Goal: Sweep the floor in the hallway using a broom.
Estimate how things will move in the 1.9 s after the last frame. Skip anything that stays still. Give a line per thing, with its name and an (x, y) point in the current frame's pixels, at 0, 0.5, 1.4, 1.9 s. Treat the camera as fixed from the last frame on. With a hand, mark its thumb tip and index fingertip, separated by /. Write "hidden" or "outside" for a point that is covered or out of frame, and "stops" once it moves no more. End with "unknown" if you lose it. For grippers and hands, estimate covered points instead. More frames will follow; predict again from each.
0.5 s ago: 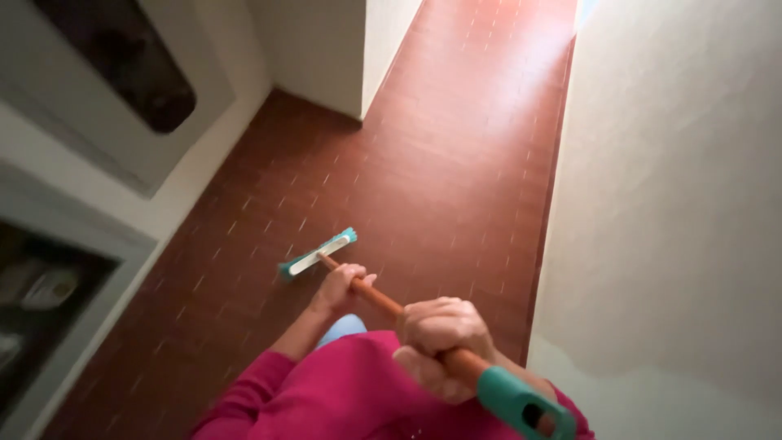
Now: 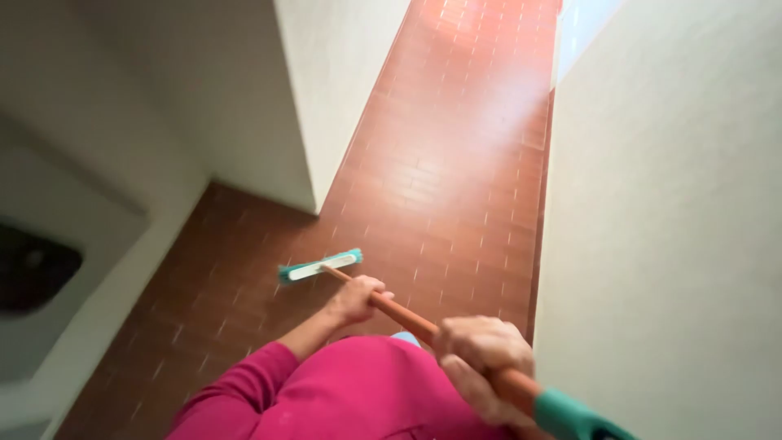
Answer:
broom with orange handle and teal bristles: (397, 313) (398, 308) (405, 299) (397, 290)
left hand: (387, 292)/(378, 296) (395, 290)/(382, 295) (399, 278)/(385, 285) (389, 279)/(378, 283)
right hand: (443, 360)/(479, 372) (424, 366)/(466, 371) (443, 358)/(484, 355) (447, 346)/(482, 350)

